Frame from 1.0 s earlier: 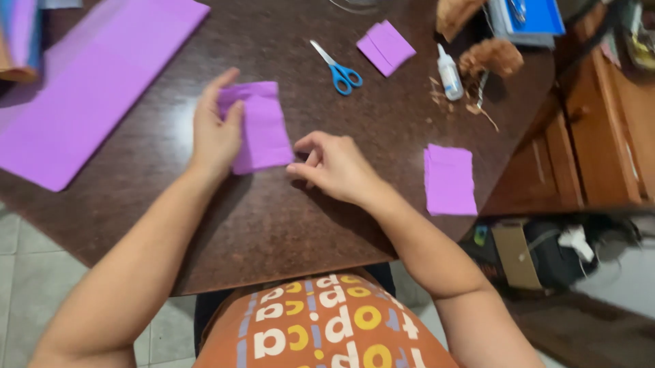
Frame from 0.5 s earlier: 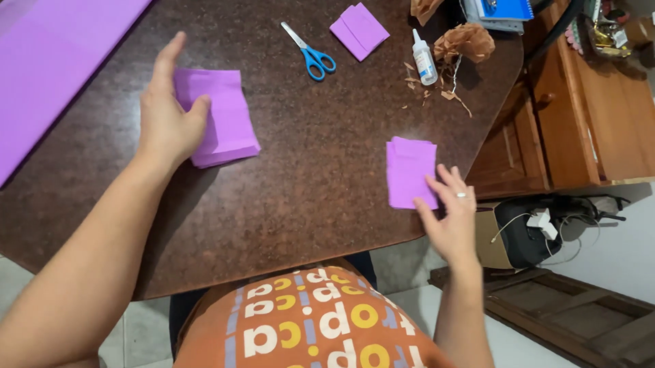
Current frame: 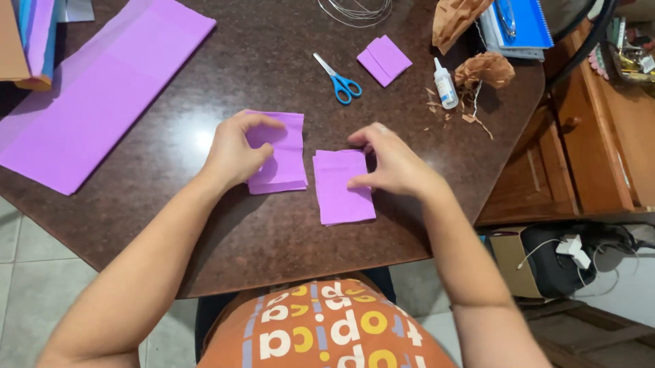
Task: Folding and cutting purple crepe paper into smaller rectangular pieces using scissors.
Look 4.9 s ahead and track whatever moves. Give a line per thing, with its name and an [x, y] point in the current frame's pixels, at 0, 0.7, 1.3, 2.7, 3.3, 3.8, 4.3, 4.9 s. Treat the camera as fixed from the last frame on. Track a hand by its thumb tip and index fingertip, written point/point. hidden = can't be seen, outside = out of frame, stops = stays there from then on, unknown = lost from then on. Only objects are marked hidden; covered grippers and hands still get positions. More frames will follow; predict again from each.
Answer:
stack of purple crepe paper rectangles: [276, 151] [289, 148] [285, 150] [281, 133] [295, 146] [289, 143] [278, 133] [256, 131]
stack of purple crepe paper rectangles: [343, 187] [306, 171] [294, 158] hidden hidden hidden hidden hidden
left hand: [266, 149]/[280, 126] [294, 154]/[313, 132] [293, 137]/[291, 117] [276, 124]/[266, 89] [304, 138]/[309, 146] [307, 133]/[300, 139] [288, 122]/[286, 128] [282, 118]/[281, 128]
right hand: [349, 189]/[353, 144] [316, 163]/[318, 143] [310, 137]/[323, 124] [283, 163]/[304, 124] [316, 130]/[326, 118] [328, 123]/[343, 107] [320, 133]/[335, 115] [284, 170]/[283, 164]

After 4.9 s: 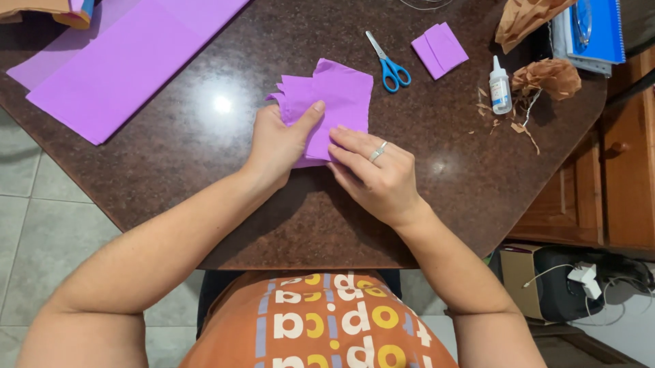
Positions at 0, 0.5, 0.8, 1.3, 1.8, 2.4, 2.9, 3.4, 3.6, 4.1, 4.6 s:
stack of purple crepe paper rectangles: [322, 116] [325, 115] [327, 115] [344, 140] [365, 146] [330, 124] [330, 124] [330, 124] [330, 124] [298, 56] [285, 40]
single purple crepe paper rectangle: hidden hidden hidden [358, 117] [426, 60] [349, 118] [347, 126] [349, 122] [348, 120] [352, 126] [329, 149]
single purple crepe paper rectangle: hidden hidden hidden hidden hidden hidden hidden hidden hidden [293, 73] [264, 40]
left hand: [328, 99]/[325, 108] [328, 97]/[323, 107] [328, 97]/[325, 108] [340, 101]/[340, 122] [338, 148]/[351, 120] [333, 105]/[333, 105] [336, 120]/[339, 114] [335, 112]/[332, 113] [333, 110]/[327, 108] [272, 47]/[272, 58] [249, 21]/[244, 43]
right hand: [326, 157]/[327, 150] [337, 158]/[339, 147] [348, 154]/[341, 154] [366, 136]/[374, 128] [446, 68]/[449, 60] [363, 132]/[376, 110] [341, 100]/[349, 89] [367, 99]/[384, 58] [389, 96]/[392, 79] [370, 102]/[381, 98] [347, 120]/[347, 117]

